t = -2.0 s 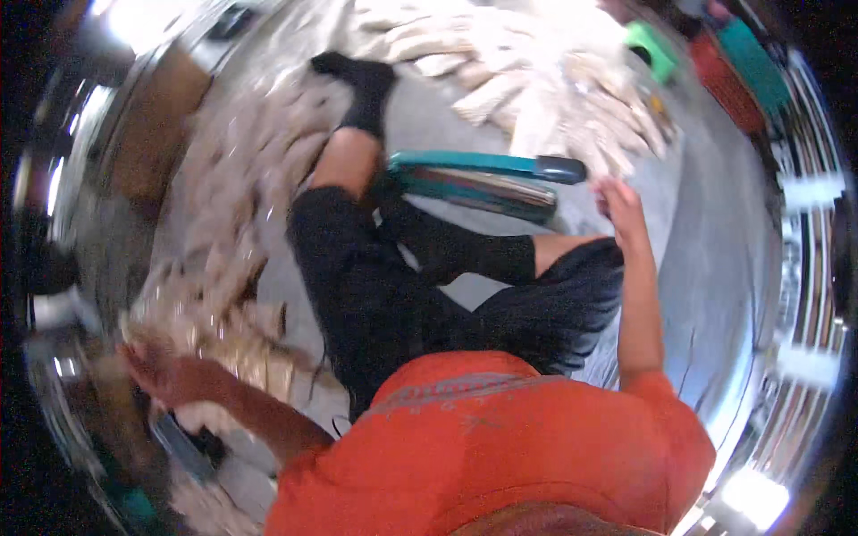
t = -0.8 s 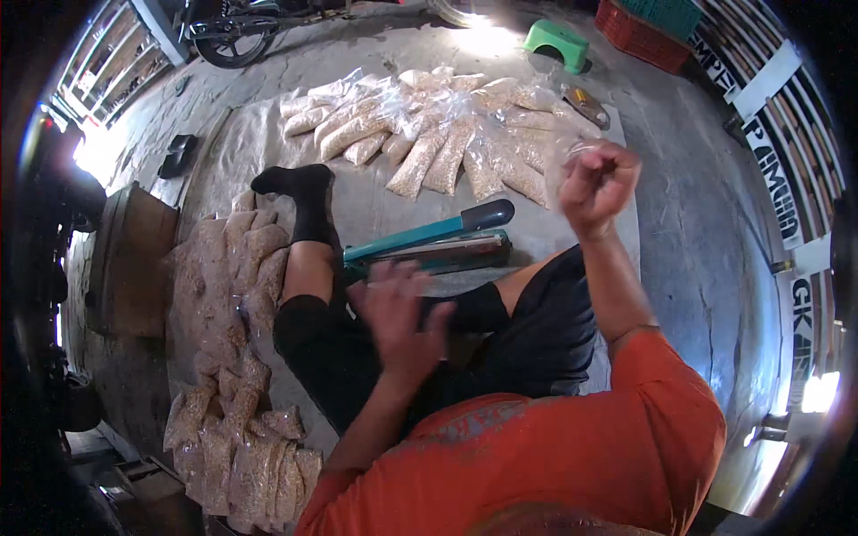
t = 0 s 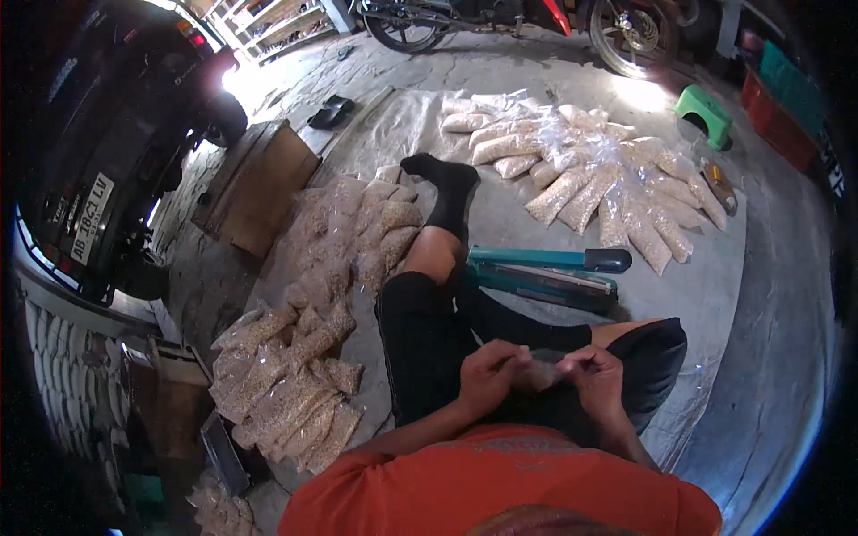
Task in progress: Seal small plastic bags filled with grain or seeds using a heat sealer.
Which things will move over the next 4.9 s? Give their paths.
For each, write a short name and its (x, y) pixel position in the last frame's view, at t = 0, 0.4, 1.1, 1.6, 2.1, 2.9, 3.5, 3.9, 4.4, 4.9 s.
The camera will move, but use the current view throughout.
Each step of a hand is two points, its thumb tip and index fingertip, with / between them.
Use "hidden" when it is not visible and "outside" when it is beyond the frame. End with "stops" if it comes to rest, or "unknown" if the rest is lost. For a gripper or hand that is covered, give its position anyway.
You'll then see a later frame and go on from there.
clear plastic bag of grain: (538, 375) (545, 362) (559, 352) (554, 355) (543, 346) stops
left hand: (521, 352)/(524, 345) (530, 336)/(534, 332) (546, 311)/(546, 311) (541, 311)/(543, 312) (540, 275)/(544, 280) (541, 280)/(544, 284) (538, 276)/(542, 282) (537, 276)/(542, 279) (535, 278)/(538, 281) (541, 278)/(545, 286)
right hand: (564, 362)/(567, 360) (564, 346)/(566, 344) (596, 311)/(593, 307) (587, 322)/(582, 320) (580, 283)/(576, 287) (576, 279)/(571, 287) (580, 279)/(579, 284) (579, 276)/(581, 281) (580, 277)/(588, 279) (587, 280)/(587, 291)

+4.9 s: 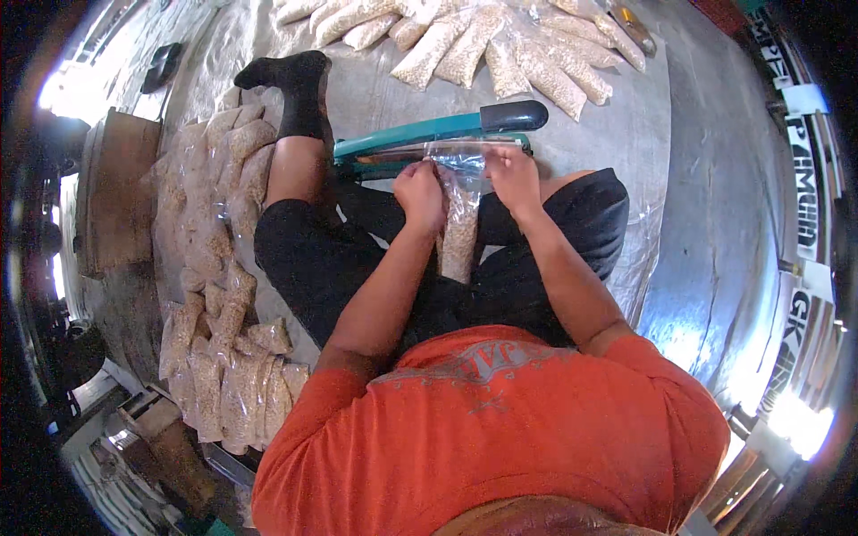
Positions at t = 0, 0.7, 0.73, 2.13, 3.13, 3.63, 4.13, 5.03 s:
right hand: (490, 141)/(492, 154) (480, 140)/(484, 146) (480, 140)/(484, 146) (470, 154)/(474, 160) (470, 151)/(466, 163) (475, 151)/(471, 162) (478, 144)/(477, 156) (510, 143)/(521, 123)

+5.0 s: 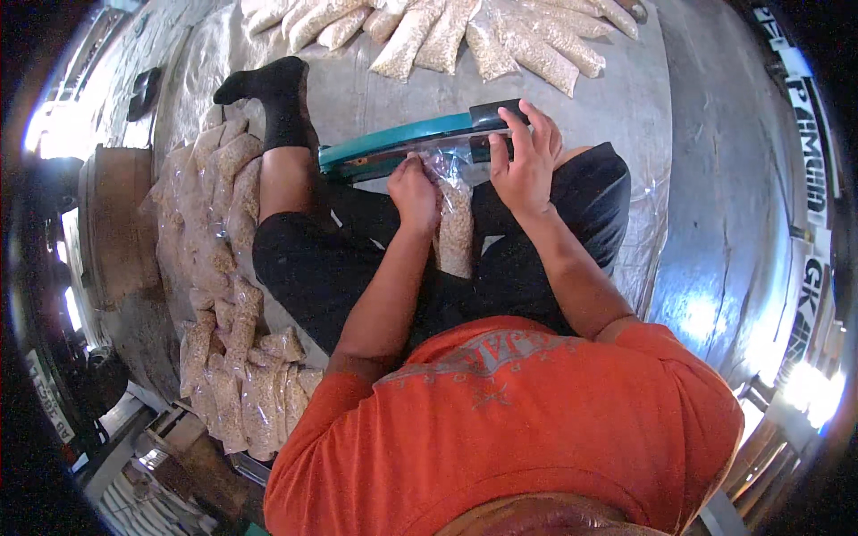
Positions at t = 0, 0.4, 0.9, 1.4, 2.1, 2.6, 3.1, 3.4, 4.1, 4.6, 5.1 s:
clear plastic bag of grain: (454, 221) (454, 222) (456, 222) (457, 225) (459, 222) (466, 218) (464, 220) (465, 225) (415, 267) (350, 277) (229, 429)
left hand: (415, 150)/(431, 157) (414, 154)/(431, 154) (415, 152)/(431, 152) (415, 151)/(431, 153) (414, 150)/(429, 148) (422, 145)/(439, 150) (419, 146)/(437, 148) (421, 163)/(442, 163) (329, 250)/(379, 216) (283, 291)/(273, 271) (231, 381)/(209, 404)
right hand: (498, 131)/(507, 110) (499, 138)/(505, 122) (501, 138)/(505, 123) (501, 138)/(505, 124) (500, 136)/(507, 118) (504, 133)/(539, 106) (470, 125)/(481, 118) (482, 170)/(494, 143) (413, 300)/(420, 283) (448, 284)/(450, 261) (452, 253)/(449, 232)

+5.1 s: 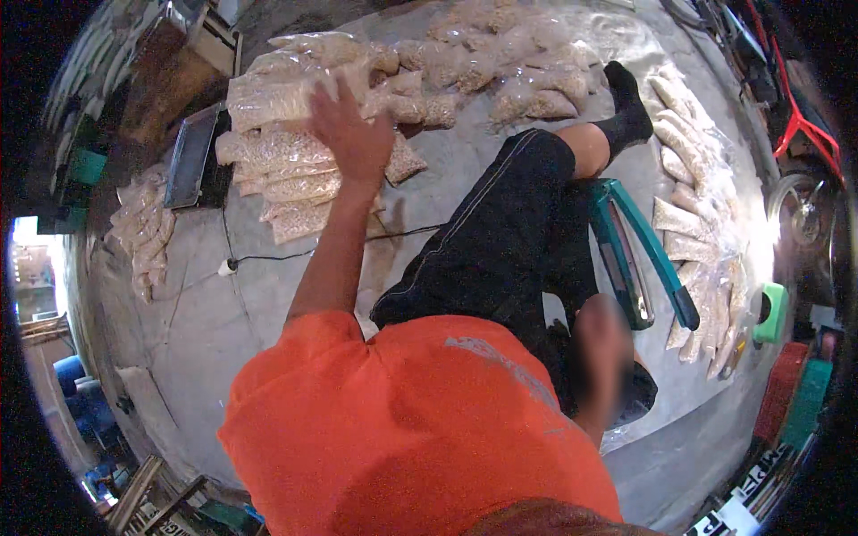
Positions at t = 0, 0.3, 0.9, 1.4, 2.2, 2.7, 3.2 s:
clear plastic bag of grain: (295, 103) (334, 112) hidden hidden hidden hidden hidden
left hand: (384, 105)/(353, 75) (514, 216)/(487, 172) (488, 192)/(472, 163) (651, 205)/(642, 194) (680, 206)/(666, 163) (547, 14)/outside outside
right hand: (581, 312)/(587, 302) (613, 347)/(623, 344) (640, 396)/(651, 395) (586, 424)/(596, 435) (671, 292)/(682, 305) (711, 339)/(728, 343) (649, 265)/(640, 265)

